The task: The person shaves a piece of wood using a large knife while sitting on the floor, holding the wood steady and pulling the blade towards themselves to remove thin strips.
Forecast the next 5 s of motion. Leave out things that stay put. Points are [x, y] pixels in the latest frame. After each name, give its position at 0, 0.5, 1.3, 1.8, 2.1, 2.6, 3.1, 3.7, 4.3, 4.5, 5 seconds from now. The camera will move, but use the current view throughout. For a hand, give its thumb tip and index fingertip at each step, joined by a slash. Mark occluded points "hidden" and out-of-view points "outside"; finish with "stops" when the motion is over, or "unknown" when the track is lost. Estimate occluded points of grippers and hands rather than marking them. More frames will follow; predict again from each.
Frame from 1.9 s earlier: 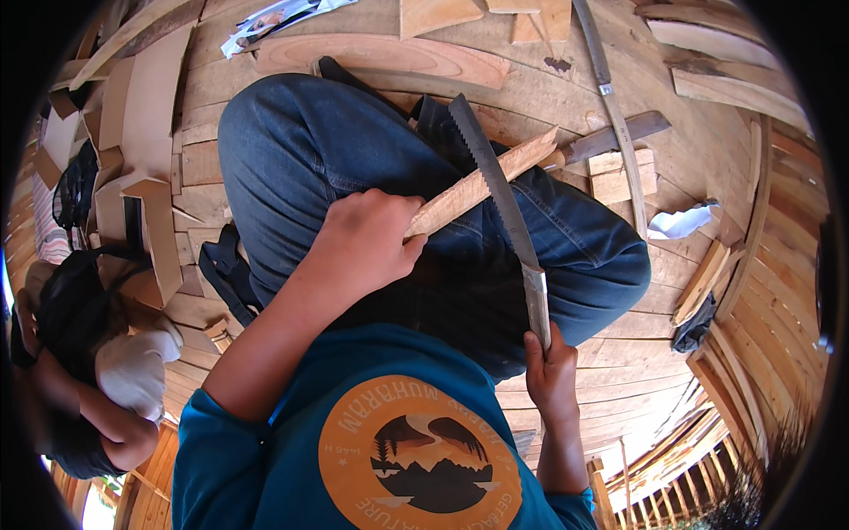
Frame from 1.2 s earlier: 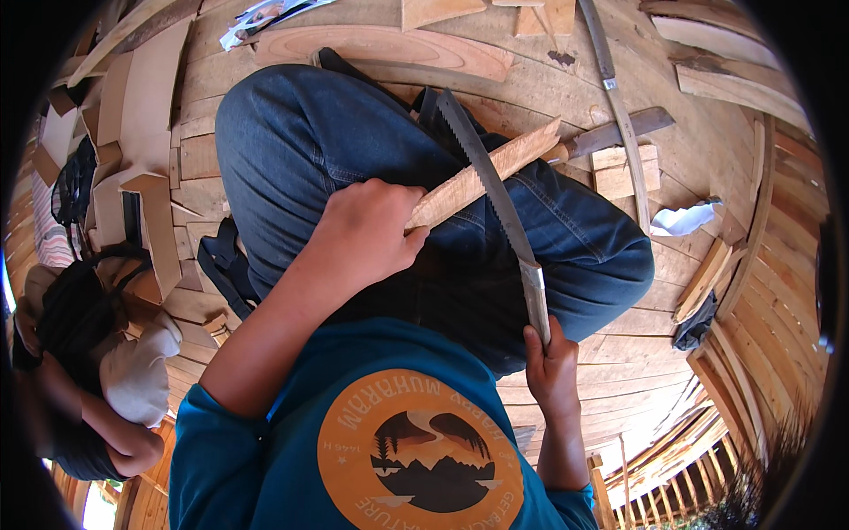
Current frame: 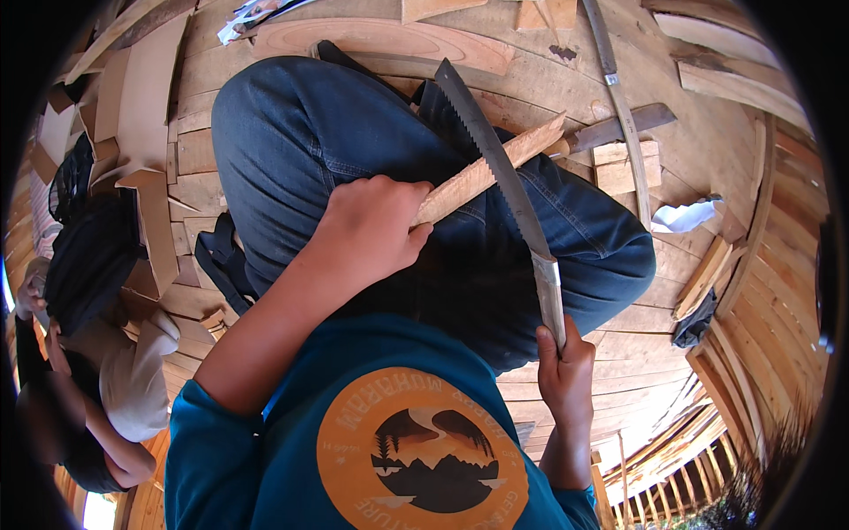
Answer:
serrated hand saw with pale handle: [519, 204] [511, 216] [527, 220] [528, 218] [526, 225] [529, 219] [529, 221] [529, 220] [527, 221] [523, 208] [549, 220]
narrow flat wooden stick: [478, 176] [469, 179] [476, 177] [477, 179] [475, 179] [473, 179] [474, 177] [473, 178] [475, 179] [492, 183] [500, 174]
left hand: [421, 224]/[418, 205] [419, 224]/[417, 203] [424, 230]/[420, 206] [424, 229]/[423, 203] [424, 228]/[422, 203] [424, 228]/[426, 199] [424, 228]/[422, 200] [421, 226]/[419, 204] [424, 229]/[422, 200] [432, 236]/[433, 210] [432, 224]/[435, 197]
right hand: [537, 325]/[544, 334] [530, 327]/[537, 337] [554, 336]/[561, 345] [554, 333]/[560, 343] [551, 335]/[561, 348] [549, 335]/[557, 347] [554, 333]/[557, 341] [549, 333]/[558, 346] [556, 335]/[560, 337] [551, 324]/[561, 329] [554, 346]/[559, 353]

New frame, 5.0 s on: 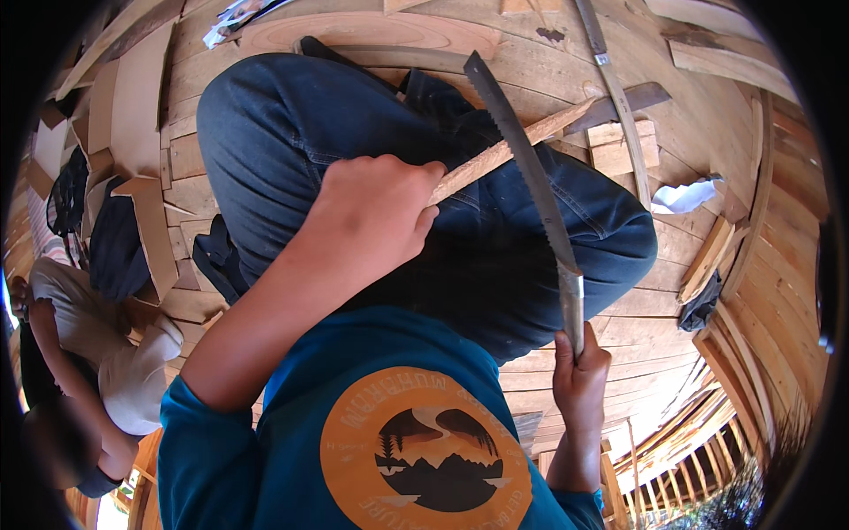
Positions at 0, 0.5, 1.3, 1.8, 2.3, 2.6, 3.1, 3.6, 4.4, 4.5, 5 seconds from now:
serrated hand saw with pale handle: [547, 203] [504, 190] [514, 189] [528, 192] [514, 204] [517, 201] [518, 202] [553, 171] [537, 140] [553, 177] [529, 189]
narrow flat wooden stick: [494, 156] [490, 151] [484, 151] [483, 147] [480, 147] [479, 145] [480, 145] [492, 149] [485, 145] stops
left hand: [426, 210]/[428, 183] [408, 188]/[421, 164] [409, 185]/[426, 156] [411, 183]/[424, 153] [411, 178]/[422, 149] [409, 176]/[419, 149] [411, 176]/[421, 148] [412, 186]/[430, 157] [414, 182]/[431, 149] stops
right hand: [556, 332]/[562, 339] [513, 309]/[517, 315] [516, 311]/[520, 319] [521, 312]/[525, 321] [517, 321]/[522, 328] [517, 321]/[520, 327] [519, 319]/[523, 327] [539, 294]/[543, 305] [539, 267]/[546, 276] [550, 306]/[552, 314] [533, 307]/[538, 315]

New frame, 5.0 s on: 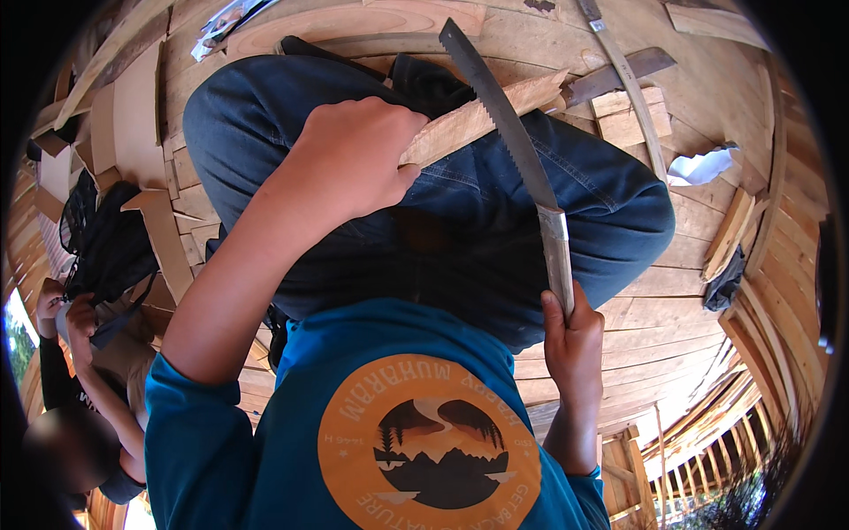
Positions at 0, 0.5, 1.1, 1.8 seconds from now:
serrated hand saw with pale handle: [529, 166] [515, 143] [516, 137] [513, 131]
narrow flat wooden stick: [472, 121] [477, 126] [488, 133] [485, 124]
left hand: [403, 164]/[412, 132] [407, 171]/[418, 139] [407, 163]/[421, 130] [414, 170]/[433, 138]
right hand: [543, 291]/[550, 299] [533, 268]/[542, 279] [541, 271]/[550, 281] [540, 263]/[549, 274]

